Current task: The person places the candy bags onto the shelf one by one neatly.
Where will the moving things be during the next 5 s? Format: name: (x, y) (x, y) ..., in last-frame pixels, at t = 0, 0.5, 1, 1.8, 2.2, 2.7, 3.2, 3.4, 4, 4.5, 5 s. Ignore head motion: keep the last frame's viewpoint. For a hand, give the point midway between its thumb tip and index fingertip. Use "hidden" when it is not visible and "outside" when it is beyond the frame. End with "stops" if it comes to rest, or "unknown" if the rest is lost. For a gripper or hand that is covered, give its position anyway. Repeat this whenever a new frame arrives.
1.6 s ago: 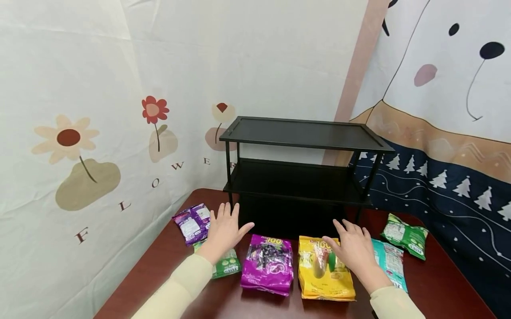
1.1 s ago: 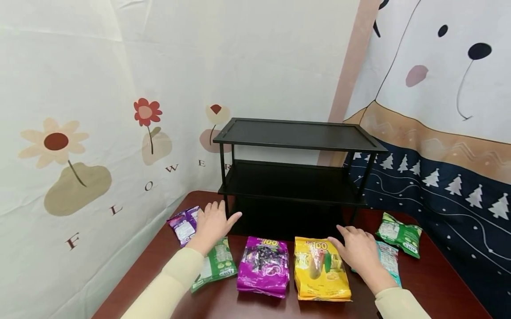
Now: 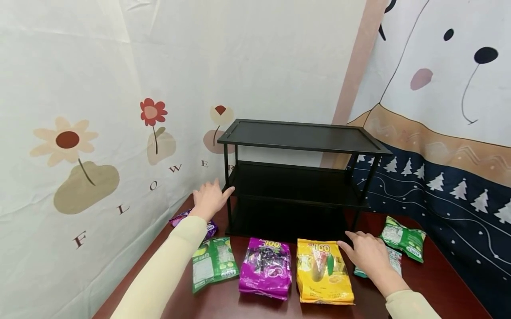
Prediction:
teal Fox's mint candy bag: (391, 261) (391, 261) (391, 261) (391, 261) (391, 261) (391, 261) (372, 259) (373, 258) (371, 255) (364, 252) (365, 252)
right hand: (337, 240) (339, 242) (345, 241) (358, 244) (368, 244) (359, 266) (364, 277) (365, 275) (367, 273) (370, 257) (371, 245)

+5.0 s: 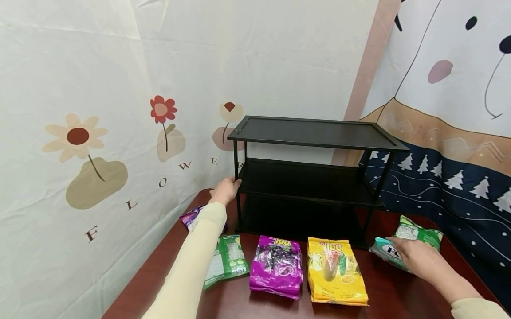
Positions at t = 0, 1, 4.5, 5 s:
teal Fox's mint candy bag: (391, 253) (401, 272) (395, 279) (393, 266)
right hand: (385, 245) (388, 241) (406, 284) unknown

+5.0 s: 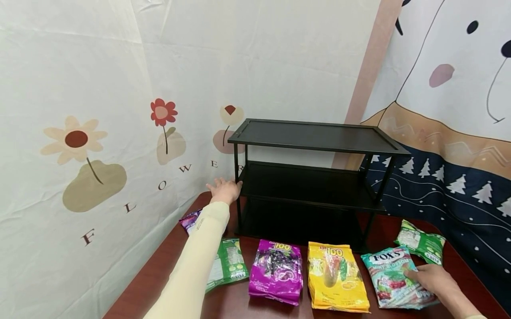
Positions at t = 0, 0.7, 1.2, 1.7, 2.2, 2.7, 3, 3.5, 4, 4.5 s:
teal Fox's mint candy bag: (395, 271) (392, 251) (385, 236) (374, 226) (369, 211) (369, 195) (370, 182) (372, 167) (371, 150) (369, 136)

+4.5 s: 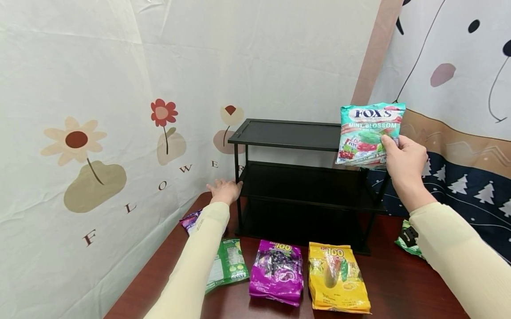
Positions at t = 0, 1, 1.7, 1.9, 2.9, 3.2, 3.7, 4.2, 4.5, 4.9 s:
teal Fox's mint candy bag: (370, 136) (353, 141) (354, 141) (353, 141) (355, 137) (354, 136) (352, 135) stops
right hand: (379, 134) (369, 129) (350, 151) (351, 150) (339, 152) (337, 153) (337, 152) (337, 154) (337, 155) (343, 153)

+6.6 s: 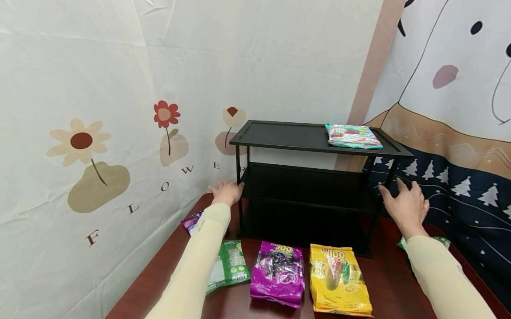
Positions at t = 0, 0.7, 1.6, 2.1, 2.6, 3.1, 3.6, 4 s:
small purple Fox's berries candy bag: (192, 223) (192, 223) (192, 223) (211, 226) (209, 227) (209, 226) (207, 219) (217, 206)
left hand: (232, 182) (232, 183) (205, 192) (186, 223) (184, 230) (182, 228) (182, 209) (199, 211)
right hand: (386, 182) (373, 200) stops

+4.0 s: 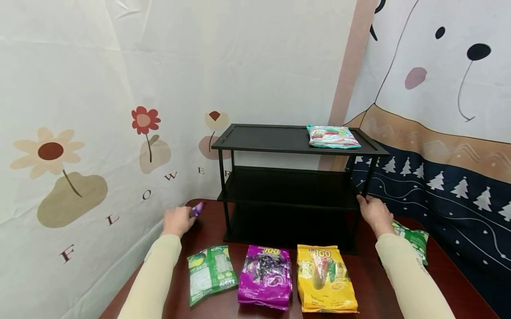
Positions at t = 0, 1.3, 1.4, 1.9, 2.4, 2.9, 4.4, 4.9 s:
small purple Fox's berries candy bag: (194, 212) (195, 233) (194, 233) (185, 231) (193, 227) (191, 231) hidden (186, 227)
left hand: (183, 218) (182, 230) (184, 229) (195, 235) (187, 238) (172, 233) unknown

